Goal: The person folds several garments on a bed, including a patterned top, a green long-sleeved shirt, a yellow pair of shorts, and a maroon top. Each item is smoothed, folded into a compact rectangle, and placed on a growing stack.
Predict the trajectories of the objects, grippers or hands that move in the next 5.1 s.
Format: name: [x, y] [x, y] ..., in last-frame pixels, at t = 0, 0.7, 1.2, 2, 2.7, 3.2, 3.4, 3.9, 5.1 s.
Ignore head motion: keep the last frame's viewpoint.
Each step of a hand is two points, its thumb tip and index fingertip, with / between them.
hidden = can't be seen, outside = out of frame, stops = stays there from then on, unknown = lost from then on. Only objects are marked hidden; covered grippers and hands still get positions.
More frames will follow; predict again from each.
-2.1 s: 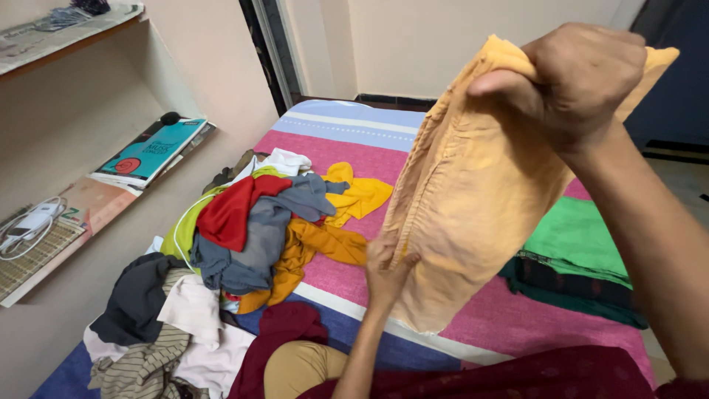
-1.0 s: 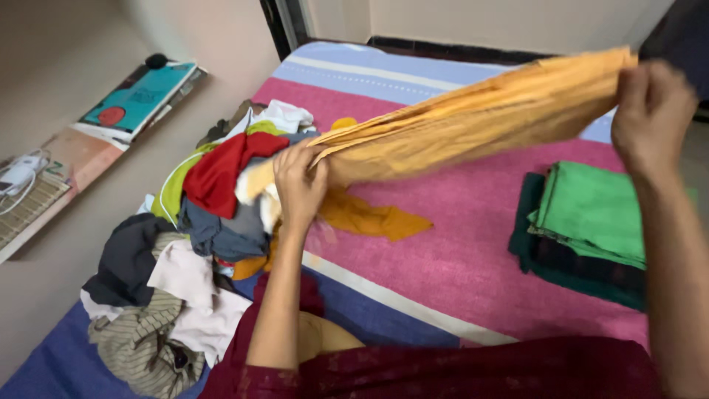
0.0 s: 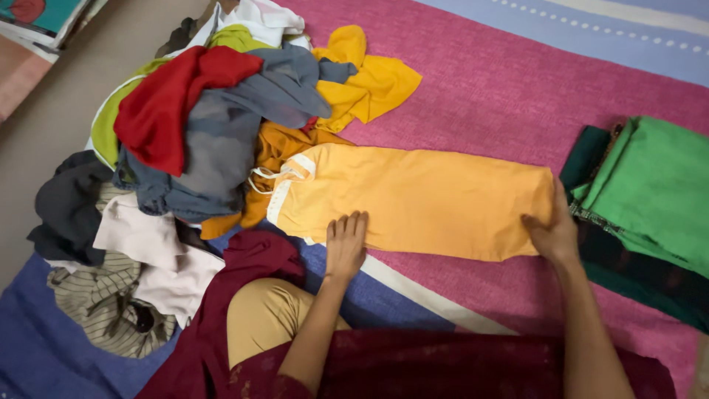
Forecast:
light orange drawstring pants: [419, 202] [488, 207] [494, 205] [488, 205] [487, 198] [494, 202] [496, 203] [495, 203] [486, 200]
left hand: [358, 244]/[362, 214] [367, 220]/[355, 203] [349, 216]/[336, 208] [334, 209]/[317, 196] [276, 159]/[280, 152] [417, 233]/[405, 190] [388, 203]/[372, 179] [369, 180]/[362, 159] [445, 216]/[441, 194]
right hand: [524, 211]/[553, 174] [572, 211]/[590, 202] [406, 249]/[404, 215] [378, 240]/[378, 217] [375, 236]/[380, 218] [466, 192]/[451, 190] [466, 194]/[463, 191] [418, 216]/[426, 190] [597, 204]/[614, 208]

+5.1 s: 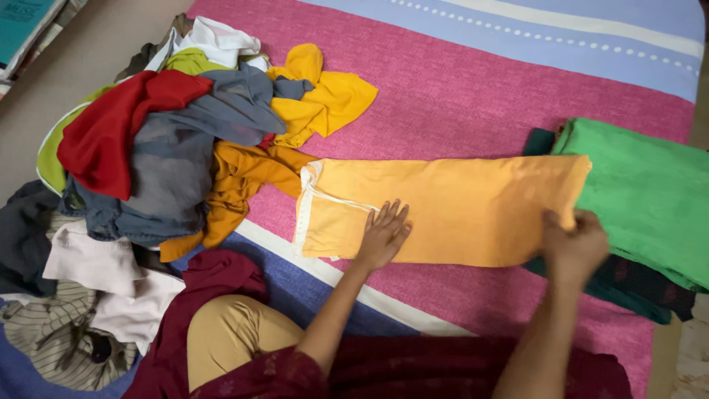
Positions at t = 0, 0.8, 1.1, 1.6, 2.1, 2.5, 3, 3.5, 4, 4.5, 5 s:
light orange drawstring pants: [445, 211] [336, 194] [332, 198] [336, 183] [339, 177] [334, 187] [327, 224] [352, 241] [613, 257] outside [708, 362]
left hand: [408, 228]/[405, 206] [332, 207]/[328, 185] [298, 215]/[281, 196] [357, 221]/[343, 195] [359, 219]/[340, 193] [361, 221]/[341, 194] [352, 221]/[317, 198] [339, 229]/[308, 203] [416, 189]/[391, 149] [553, 241]/[564, 216] [446, 237]/[455, 211]
right hand: [547, 212]/[565, 215] [366, 230]/[379, 207] [360, 236]/[381, 201] [368, 227]/[380, 201] [369, 208]/[390, 178] [380, 194]/[399, 168] [394, 248]/[402, 219] [402, 248]/[411, 224] [507, 212]/[521, 183] [698, 266]/outside [522, 227]/[551, 190]

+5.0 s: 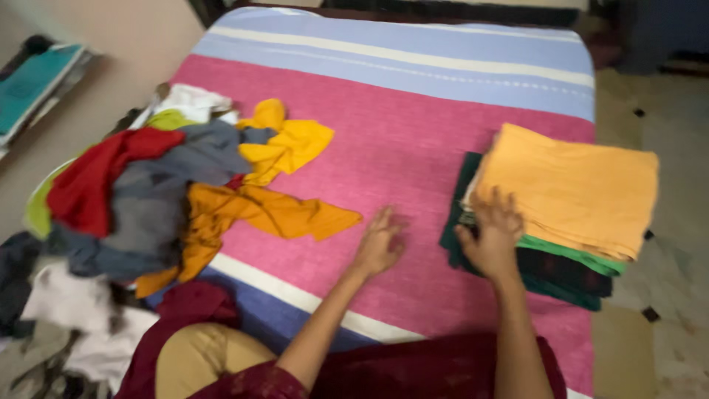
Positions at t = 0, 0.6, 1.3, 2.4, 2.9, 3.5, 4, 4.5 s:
maroon leggings: [157, 329] [157, 329] outside [215, 172] [217, 295] [226, 300] [224, 296] [244, 346]
left hand: [400, 246]/[406, 223] [183, 258]/[162, 239] [185, 318]/[154, 293] [270, 235]/[245, 176] [288, 224]/[279, 186] [262, 222]/[211, 170] [258, 193]/[264, 181] [312, 275]/[324, 241]
right hand: [459, 229]/[476, 194] [349, 308]/[338, 274] [193, 294]/[207, 282] [305, 31]/[309, 7] [238, 227]/[235, 183] [290, 203]/[262, 184] [269, 184]/[273, 177] [177, 180]/[212, 166]

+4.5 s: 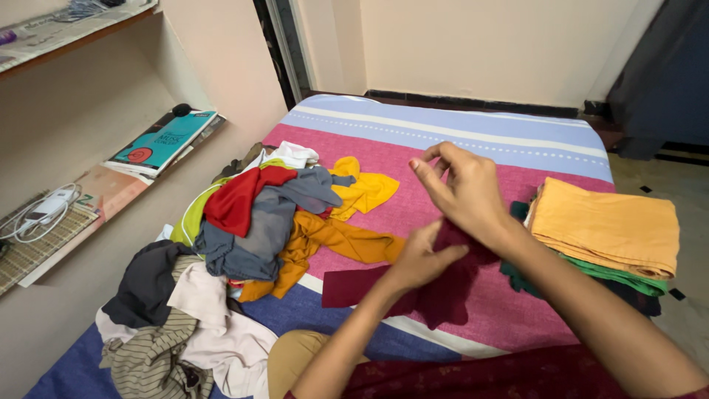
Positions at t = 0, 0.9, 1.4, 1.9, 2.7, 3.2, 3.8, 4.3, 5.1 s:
maroon leggings: [441, 279] [423, 265] [415, 263] [421, 264] [423, 251] [422, 244] [445, 138] [466, 149] [502, 150]
left hand: [466, 246]/[469, 225] [409, 218]/[420, 191] [411, 198]/[421, 190] [423, 213]/[418, 187] [424, 193]/[423, 166] [411, 199]/[406, 173] [386, 222]/[387, 217] [404, 234]/[388, 222] [412, 264]/[412, 257]
right hand: [414, 166]/[425, 161] [419, 203]/[426, 192] [424, 208]/[436, 197] [420, 203]/[432, 182] [428, 202]/[430, 162] [458, 162]/[456, 147] outside/[585, 4] outside/[576, 9] outside/[587, 6]

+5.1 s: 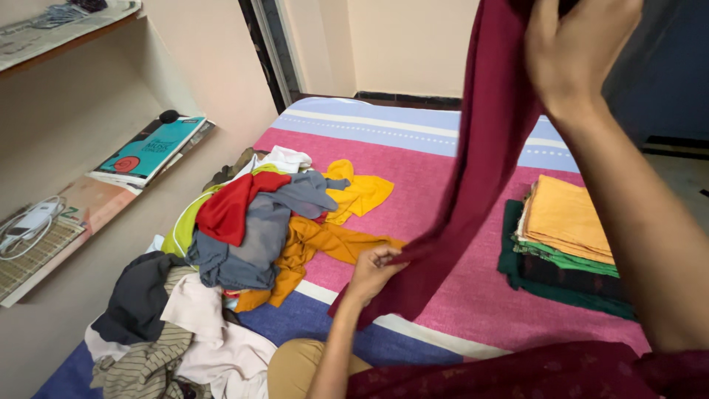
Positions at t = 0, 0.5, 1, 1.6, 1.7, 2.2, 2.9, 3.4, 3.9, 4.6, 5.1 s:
maroon leggings: [487, 150] [415, 261] [411, 238] [430, 205] [429, 190] [420, 213] [429, 213] [423, 209] [410, 208] [408, 212] [422, 204]
left hand: [405, 264]/[405, 258] [398, 216]/[405, 212] [401, 195]/[404, 177] [375, 161]/[371, 136] [376, 159]/[370, 132] [366, 157]/[365, 130] [365, 159]/[374, 153] [379, 156]/[390, 140] [379, 152]/[388, 133] [375, 154]/[384, 135] [358, 147]/[366, 140]
right hand: outside/[565, 9] [461, 201]/[451, 196] [435, 259]/[419, 259] [487, 166]/[473, 151] [504, 158]/[477, 145] [478, 145]/[464, 143] [483, 145]/[478, 152] [485, 157]/[487, 172] [465, 175]/[462, 185] [458, 168]/[456, 176] [495, 132]/[494, 139]

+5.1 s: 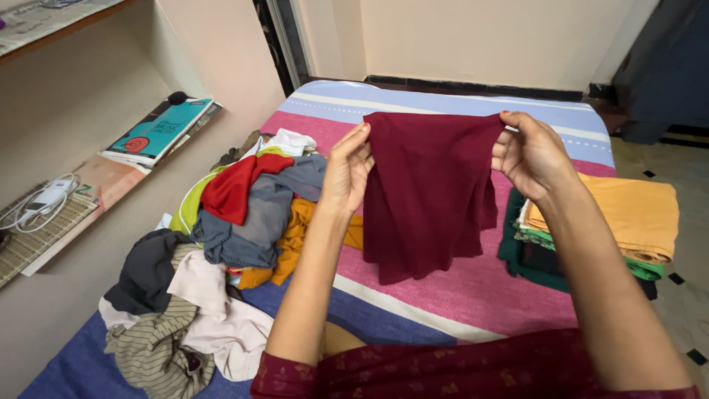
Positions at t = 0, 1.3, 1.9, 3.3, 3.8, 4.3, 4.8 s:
maroon leggings: [427, 191] [428, 220] [423, 173] [434, 248] [432, 244] [435, 246] [427, 248]
left hand: [362, 130]/[370, 123] [402, 151]/[375, 118] [392, 256]/[390, 251] [348, 246]/[340, 244] [345, 239]/[336, 237] [359, 254]/[353, 248] [356, 256]/[352, 267]
right hand: [506, 116]/[504, 123] [414, 147]/[447, 142] [421, 94]/[462, 90] [417, 267]/[417, 254] [425, 261]/[424, 254] [421, 283]/[414, 262] [407, 271]/[405, 260]

